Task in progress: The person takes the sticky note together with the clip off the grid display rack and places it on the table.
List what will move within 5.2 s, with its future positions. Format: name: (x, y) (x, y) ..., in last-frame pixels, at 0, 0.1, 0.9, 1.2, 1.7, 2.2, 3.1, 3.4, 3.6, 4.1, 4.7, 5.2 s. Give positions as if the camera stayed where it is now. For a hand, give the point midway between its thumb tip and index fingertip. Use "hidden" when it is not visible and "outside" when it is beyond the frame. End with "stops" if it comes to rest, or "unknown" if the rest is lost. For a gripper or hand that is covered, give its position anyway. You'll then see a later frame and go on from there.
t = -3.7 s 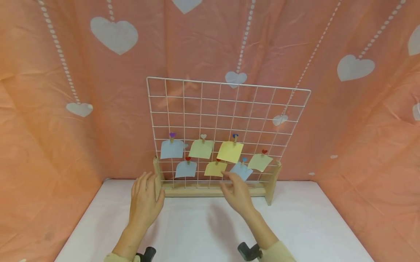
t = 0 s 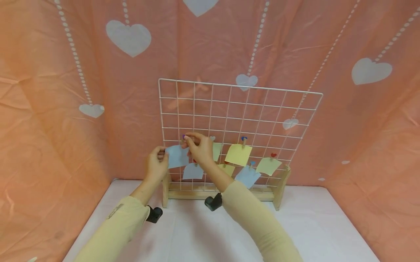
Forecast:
blue sticky note: (177, 156) (177, 157) (179, 166) (180, 170) (183, 178) (185, 186) (182, 197) (181, 201) (180, 202) (177, 208) (175, 215) (168, 218)
purple heart clip: (185, 139) (186, 140) (199, 151) (207, 156) (218, 164) (231, 174) (248, 189) (252, 193) (254, 195) (261, 204) (267, 213) (272, 218)
left hand: (166, 151) (165, 152) (166, 160) (168, 164) (171, 172) (173, 179) (167, 190) (166, 194) (165, 197) (162, 202) (159, 209) (153, 214)
right hand: (182, 136) (183, 137) (197, 148) (204, 154) (216, 163) (228, 173) (246, 187) (250, 191) (252, 193) (259, 203) (266, 211) (270, 215)

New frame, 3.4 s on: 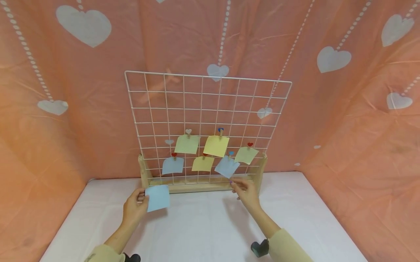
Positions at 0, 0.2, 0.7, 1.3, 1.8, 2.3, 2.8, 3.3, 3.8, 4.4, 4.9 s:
blue sticky note: (157, 198) (157, 199) (154, 205) (152, 212) (145, 217) (145, 219) (143, 220) (149, 221) stops
purple heart clip: (232, 184) (234, 186) (241, 194) (247, 201) (252, 206) (252, 209) (253, 211) (253, 212) (253, 212) hidden hidden
left hand: (144, 193) (144, 196) (140, 202) (138, 209) (132, 214) (134, 219) (130, 218) (128, 211) (134, 197) (147, 185) (157, 174)
right hand: (229, 182) (232, 184) (239, 193) (246, 200) (250, 204) (251, 208) (252, 209) (255, 207) (246, 188) (230, 175) (220, 164)

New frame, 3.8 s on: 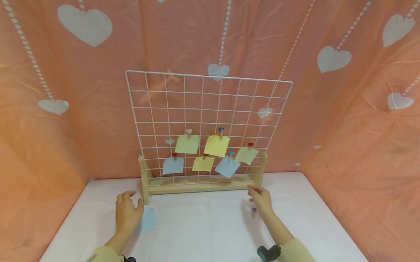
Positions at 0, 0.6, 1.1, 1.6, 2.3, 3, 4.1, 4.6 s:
left hand: (134, 197) (148, 185) (157, 174) (165, 165) (170, 152) (173, 144) (178, 140) (178, 141)
right hand: (247, 188) (230, 175) (220, 164) (211, 153) (200, 142) (192, 134) (186, 130) (186, 130)

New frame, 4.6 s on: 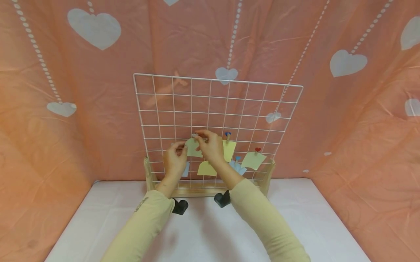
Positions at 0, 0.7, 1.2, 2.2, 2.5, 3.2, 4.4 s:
green sticky note: (193, 148) (194, 149) (192, 153) (192, 166) (190, 171) (188, 184) (180, 200)
white heart clip: (195, 137) (198, 136) (205, 135) (222, 149) (226, 155) (232, 167) (250, 193)
left hand: (184, 144) (183, 146) (180, 150) (179, 162) (178, 167) (175, 180) (170, 199)
right hand: (192, 133) (195, 134) (201, 132) (219, 147) (224, 153) (230, 165) (249, 191)

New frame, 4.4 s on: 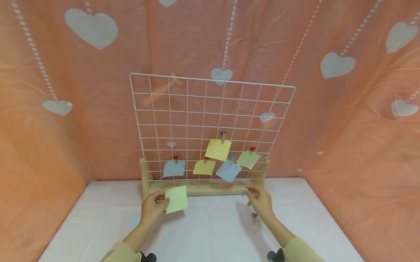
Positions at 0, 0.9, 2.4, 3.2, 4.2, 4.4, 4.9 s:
green sticky note: (176, 199) (171, 210) stops
white heart clip: (245, 191) (251, 204) (247, 212) stops
left hand: (166, 197) (158, 209) (160, 215) (162, 205) (176, 182) (179, 177) (188, 163)
right hand: (243, 189) (249, 204) (250, 210) (244, 201) (232, 172) (232, 163) (230, 149)

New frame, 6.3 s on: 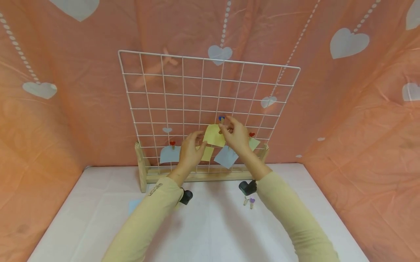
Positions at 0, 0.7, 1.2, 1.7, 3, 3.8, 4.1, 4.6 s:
yellow sticky note: (214, 135) (214, 135) (217, 136) (215, 140) (193, 163) (191, 174) (191, 179) (191, 185)
dark blue heart clip: (221, 120) (222, 121) (223, 122) (224, 123) (244, 137) (247, 159) (251, 166) (256, 176)
left hand: (203, 137) (206, 138) (207, 138) (204, 143) (181, 165) (179, 177) (180, 182) (181, 188)
right hand: (219, 119) (220, 121) (220, 121) (222, 122) (241, 138) (246, 160) (250, 168) (255, 177)

